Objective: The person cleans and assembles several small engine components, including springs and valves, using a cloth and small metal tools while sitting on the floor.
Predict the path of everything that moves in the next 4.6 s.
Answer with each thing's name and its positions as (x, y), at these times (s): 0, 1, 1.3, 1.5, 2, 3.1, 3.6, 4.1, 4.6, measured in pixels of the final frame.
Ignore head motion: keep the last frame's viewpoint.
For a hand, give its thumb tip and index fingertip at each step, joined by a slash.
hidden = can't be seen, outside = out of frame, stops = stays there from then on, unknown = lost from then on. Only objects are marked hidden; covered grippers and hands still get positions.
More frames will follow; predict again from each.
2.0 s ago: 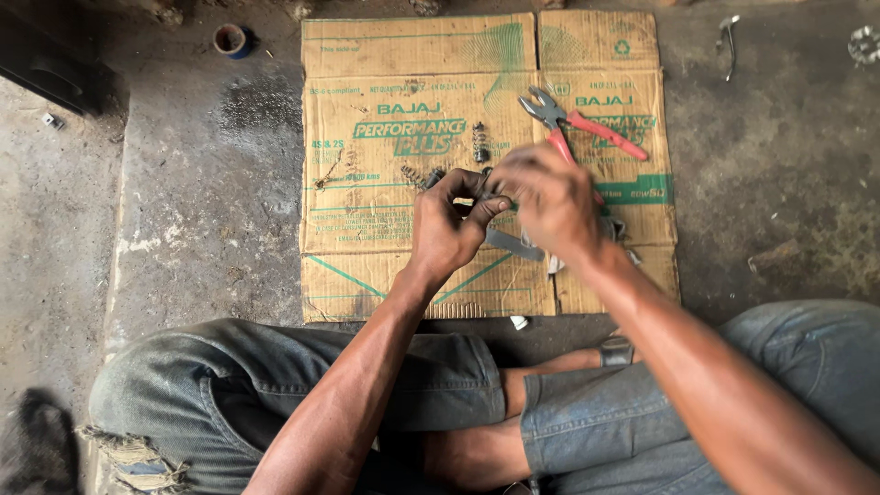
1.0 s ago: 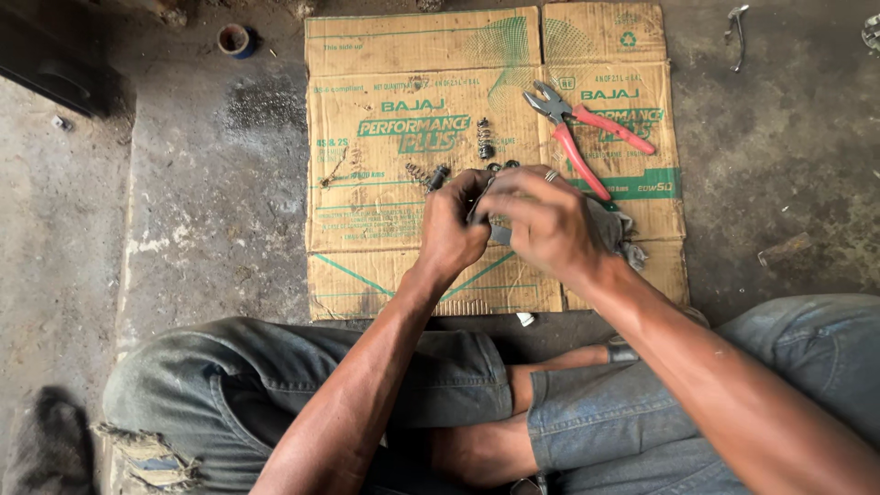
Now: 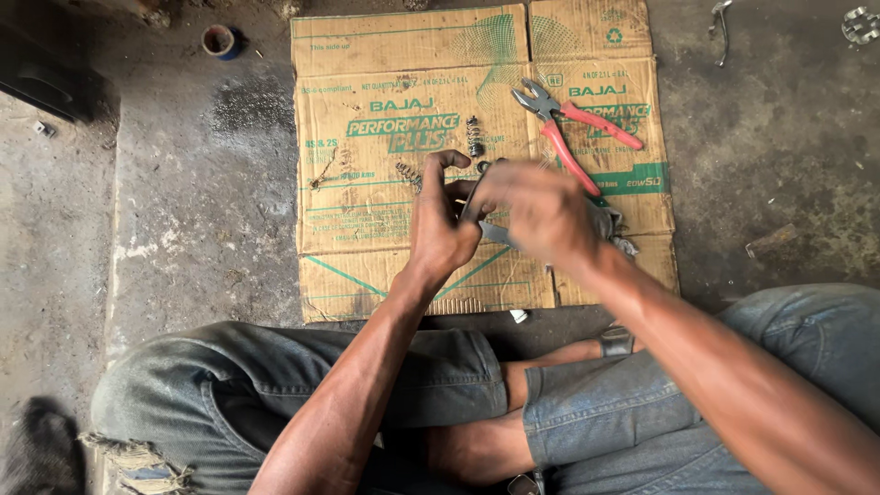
small metal cylinder: (465, 202) (464, 207) (480, 190) (474, 182) (462, 203) (477, 193) (471, 193) (473, 191) (467, 199)
dark piece of sandpaper: (473, 199) (473, 207) (499, 174) (516, 151) (468, 199) hidden hidden hidden hidden
left hand: (484, 201)/(464, 164) (477, 199)/(461, 169) (476, 203)/(458, 179) (472, 194)/(451, 174) (470, 199)/(455, 187) (471, 204)/(457, 204) (470, 196)/(452, 198) (465, 202)/(446, 208) (460, 207)/(451, 211)
right hand: (521, 189)/(481, 195) (520, 195)/(481, 192) (535, 168)/(498, 160) (565, 154)/(530, 146) (518, 196)/(487, 197) (539, 153)/(518, 147) (536, 157)/(513, 147) (543, 147)/(516, 140) (512, 191)/(483, 184)

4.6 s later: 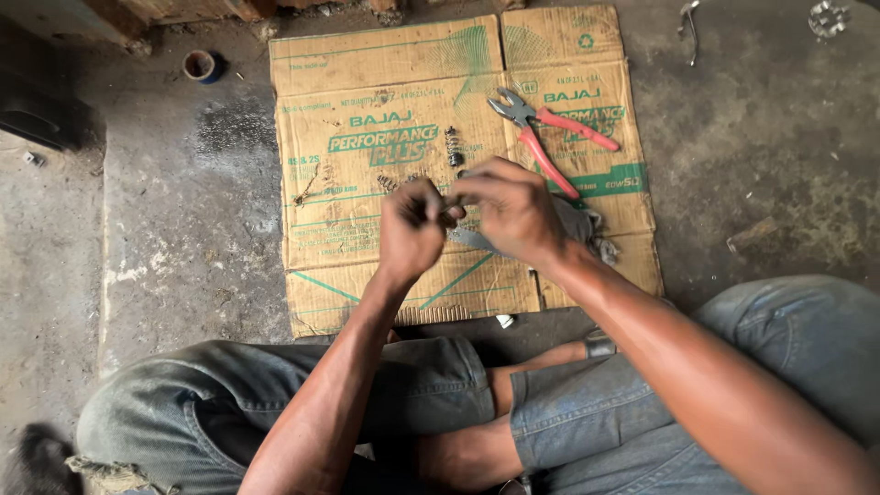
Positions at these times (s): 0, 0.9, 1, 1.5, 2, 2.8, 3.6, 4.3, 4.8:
small metal cylinder: (448, 206) (447, 203) (449, 207) (448, 201) (455, 203) (459, 200) (464, 197) (475, 209) (473, 207)
dark piece of sandpaper: hidden hidden hidden hidden hidden hidden (502, 195) (496, 210) (488, 213)
left hand: (442, 214)/(433, 219) (445, 209)/(423, 218) (433, 216)/(426, 221) (434, 213)/(423, 220) (450, 210)/(427, 225) (455, 222)/(438, 191) (465, 212)/(469, 188) (476, 220)/(475, 208) (473, 220)/(477, 207)
right hand: (490, 198)/(461, 192) (498, 167)/(481, 162) (484, 190)/(460, 186) (520, 166)/(497, 152) (501, 182)/(478, 181) (512, 165)/(500, 155) (490, 195)/(491, 180) (484, 201)/(482, 197) (478, 206)/(479, 205)

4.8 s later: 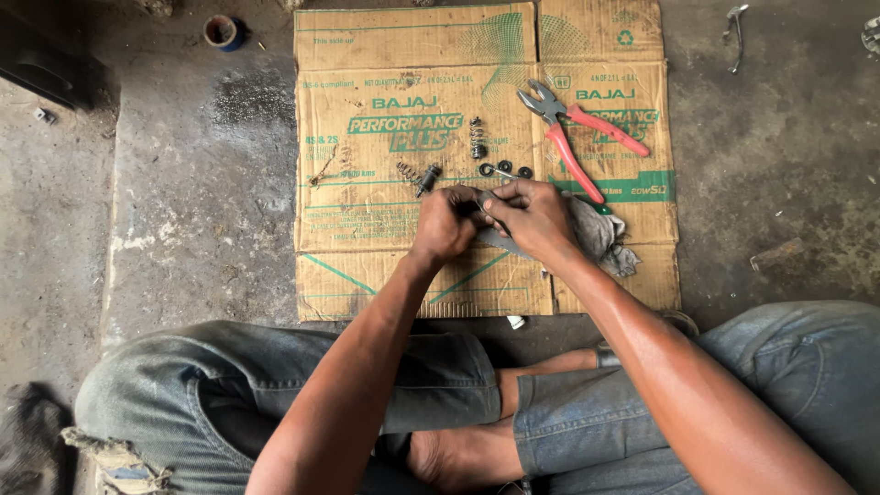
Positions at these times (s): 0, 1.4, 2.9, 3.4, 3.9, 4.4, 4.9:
right hand: (485, 202)/(486, 200) (485, 197)/(494, 201) (485, 207)/(498, 206) (494, 190)/(506, 193) (489, 195)/(502, 202) stops

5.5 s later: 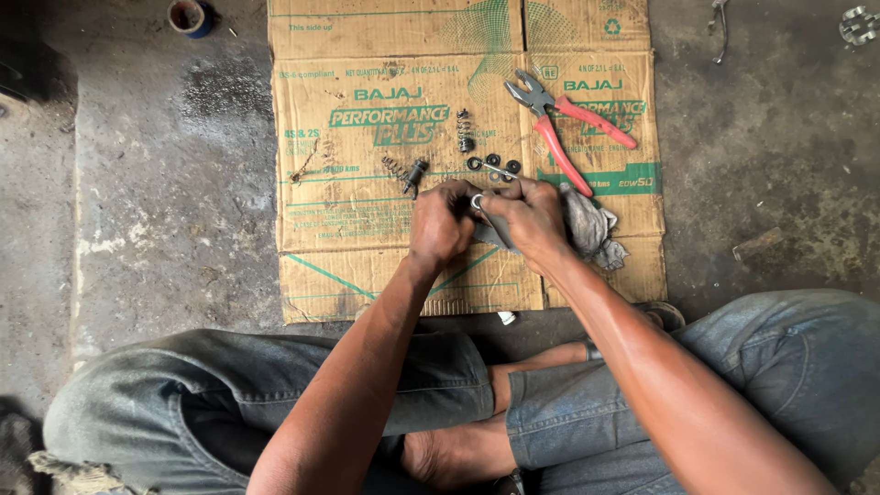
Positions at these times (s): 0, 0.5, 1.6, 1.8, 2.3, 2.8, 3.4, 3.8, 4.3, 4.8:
small metal cylinder: (477, 202) (478, 200) (414, 158) (420, 166) (499, 257) (469, 223) (465, 217) (468, 235) stops
dark piece of sandpaper: (495, 221) (507, 219) hidden hidden hidden (529, 207) (498, 219) (481, 236) (494, 246) (503, 267)
grey-white cloth rag: (586, 227) (586, 227) (547, 240) (554, 216) (552, 284) (571, 314) stops
green-handled screwdriver: (512, 175) (512, 175) (522, 189) (525, 162) (535, 184) (551, 215) stops
left hand: (463, 214)/(478, 198) (467, 211)/(479, 200) (411, 142)/(427, 151) (413, 142)/(426, 159) (513, 270)/(502, 259) (477, 238)/(468, 242) (473, 226)/(477, 215) (470, 232)/(477, 242) (451, 247)/(464, 226) (447, 253)/(467, 223)
right hand: (488, 204)/(502, 209) (497, 199)/(504, 201) (542, 210)/(550, 212) (541, 171)/(567, 174) (519, 157)/(549, 170) (509, 219)/(517, 198) (486, 225)/(482, 212) (483, 245)/(486, 231) (474, 242)/(480, 244) (482, 243)/(491, 245)

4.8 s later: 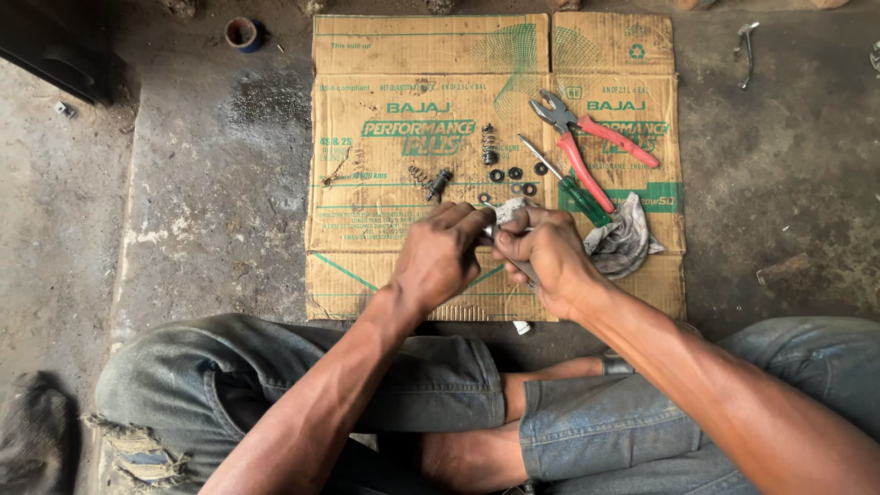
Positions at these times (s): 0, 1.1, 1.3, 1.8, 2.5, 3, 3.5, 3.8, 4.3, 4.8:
small metal cylinder: (487, 231) (497, 239) (494, 259) (491, 248) (484, 213) (491, 218) (482, 238) (482, 245) (489, 244) (493, 240)
dark piece of sandpaper: (520, 263) hidden hidden hidden (535, 209) (526, 218) (509, 236) (498, 252) hidden hidden
left hand: (466, 245)/(487, 217) (482, 255)/(497, 223) (487, 268)/(481, 248) (488, 257)/(498, 250) (489, 225)/(499, 216) (487, 219)/(489, 220) (478, 216)/(482, 244) (480, 224)/(485, 251) (481, 237)/(481, 244) (483, 233)/(481, 236)
right hand: (501, 239)/(509, 241) (510, 242)/(518, 237) (533, 270)/(530, 266) (531, 253)/(531, 259) (513, 216)/(514, 204) (504, 228)/(510, 215) (503, 237)/(506, 233) (526, 244)/(511, 242) (502, 247)/(509, 249) (500, 241)/(514, 237)

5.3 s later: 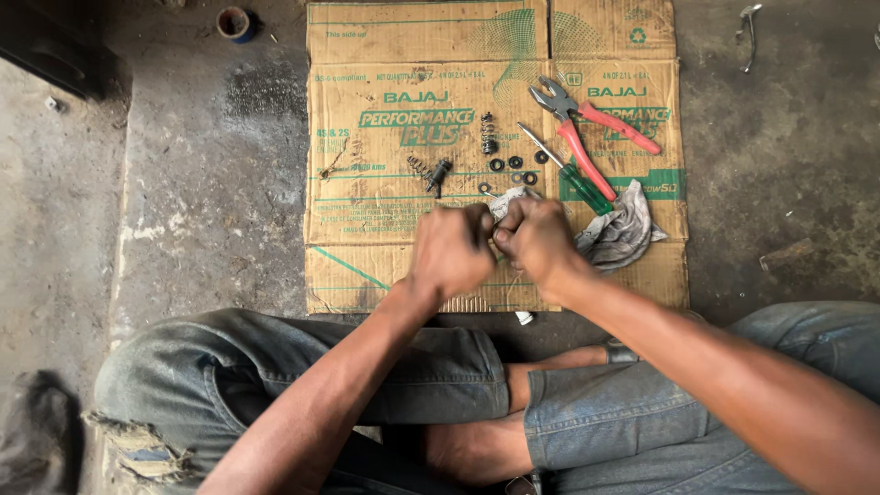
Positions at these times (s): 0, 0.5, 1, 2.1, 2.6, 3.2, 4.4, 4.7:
small metal cylinder: (490, 234) (487, 233) (492, 231) (501, 229) (485, 196) (488, 204) (485, 222) (477, 209)
dark piece of sandpaper: hidden hidden hidden hidden (530, 178) (527, 210) (510, 215) (532, 196)
left hand: (480, 233)/(479, 232) (485, 229)/(487, 245) (483, 235)/(483, 243) (485, 225)/(488, 221) (482, 191)/(498, 194) (479, 186)/(491, 216) (481, 204)/(481, 223) (467, 193)/(478, 219)
right hand: (503, 235)/(509, 233) (506, 238)/(511, 242) (510, 238)/(508, 240) (509, 220)/(518, 218) (538, 178)/(534, 171) (503, 209)/(503, 196) (495, 223)/(494, 219) (510, 203)/(512, 204)

